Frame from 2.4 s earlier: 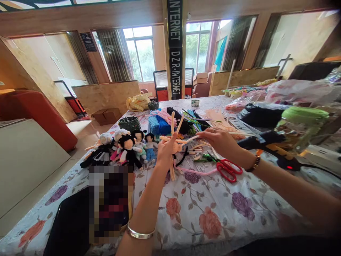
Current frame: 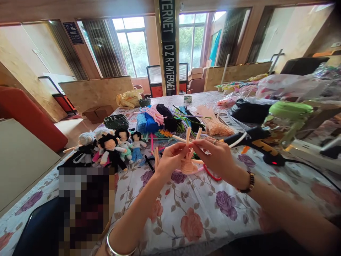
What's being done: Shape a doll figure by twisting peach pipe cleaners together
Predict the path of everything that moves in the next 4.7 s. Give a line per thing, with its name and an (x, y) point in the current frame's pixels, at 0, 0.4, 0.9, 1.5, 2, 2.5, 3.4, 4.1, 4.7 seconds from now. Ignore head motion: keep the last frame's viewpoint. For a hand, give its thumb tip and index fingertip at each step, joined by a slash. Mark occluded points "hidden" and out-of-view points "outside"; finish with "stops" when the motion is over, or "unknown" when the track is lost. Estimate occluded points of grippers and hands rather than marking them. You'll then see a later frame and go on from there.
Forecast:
peach pipe cleaner doll figure: (189, 158) (188, 166) (175, 175) (177, 177) (175, 175) (175, 176) (176, 176) (173, 171) (173, 171)
long peach pipe cleaner: (221, 147) (219, 149) (198, 163) (192, 167) (185, 159) (183, 163) (184, 165) (223, 173) (223, 170)
left hand: (193, 147)/(193, 147) (191, 159)/(192, 157) (176, 166)/(180, 166) (177, 173)/(179, 167) (174, 160)/(178, 154) (172, 155)/(177, 151) (173, 152)/(177, 154) (170, 150)/(171, 151) (168, 148)/(172, 141)
right hand: (193, 146)/(193, 147) (190, 152)/(191, 155) (186, 164)/(181, 164) (187, 165)/(189, 170) (189, 162)/(195, 170) (185, 169)/(187, 172) (187, 169)/(179, 166) (191, 166)/(173, 158) (190, 166)/(176, 159)

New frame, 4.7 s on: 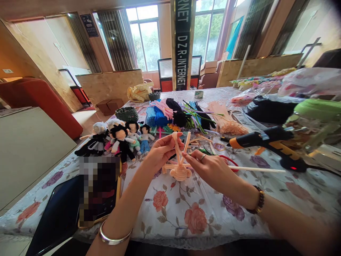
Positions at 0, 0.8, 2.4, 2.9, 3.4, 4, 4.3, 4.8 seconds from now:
peach pipe cleaner doll figure: (180, 164) (180, 165) (175, 168) stops
long peach pipe cleaner: (233, 168) (235, 167) (230, 140) (220, 136) (222, 136) (226, 137) (231, 136) (186, 148)
right hand: (198, 161)/(183, 153) (198, 160)/(182, 151) (190, 162)/(183, 159) unknown

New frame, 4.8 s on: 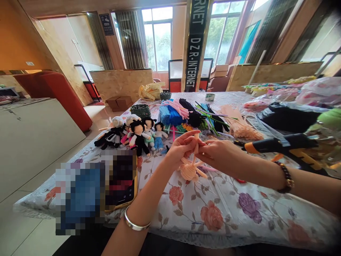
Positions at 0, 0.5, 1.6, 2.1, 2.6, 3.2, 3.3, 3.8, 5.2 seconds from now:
peach pipe cleaner doll figure: (192, 164) (190, 165) (188, 167) (191, 154) stops
long peach pipe cleaner: (205, 146) (201, 146) (196, 156) hidden hidden hidden hidden hidden hidden
right hand: (199, 152)/(203, 157) (198, 153)/(199, 157) (123, 244)/(119, 240) (77, 246)/(91, 211) (82, 239)/(82, 217) (83, 236)/(89, 212) (84, 231)/(92, 209) (78, 225)/(88, 197) (97, 187)/(95, 185)

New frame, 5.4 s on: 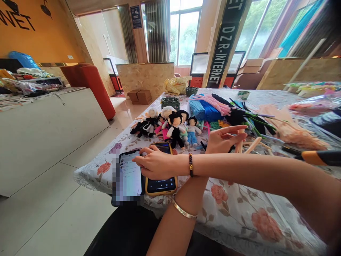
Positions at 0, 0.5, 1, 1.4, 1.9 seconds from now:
peach pipe cleaner doll figure: (242, 149) (242, 149) (238, 157) (234, 164) (236, 165)
right hand: (142, 168)/(139, 166) (145, 165)/(143, 163) (223, 151)/(230, 154) (236, 157)/(239, 160) (256, 160)/(239, 156)

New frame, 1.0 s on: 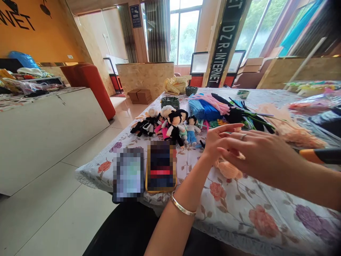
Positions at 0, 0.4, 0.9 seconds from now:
peach pipe cleaner doll figure: (236, 155) (232, 162) (234, 162)
right hand: (221, 149)/(228, 152) (234, 155)/(237, 158) (253, 158)/(237, 154)

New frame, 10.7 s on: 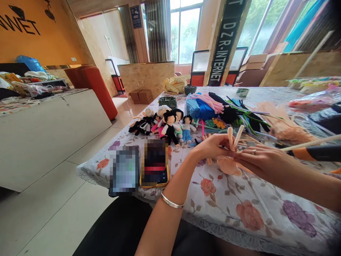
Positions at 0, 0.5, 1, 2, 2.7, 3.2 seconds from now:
long peach pipe cleaner: (288, 149) (287, 148) (292, 145) (314, 142) (306, 141) (294, 140)
left hand: (240, 158)/(234, 150) (237, 159)/(235, 151) (240, 158)/(234, 150) (243, 153)/(236, 146) (243, 151)/(237, 146) (241, 151)/(235, 146)

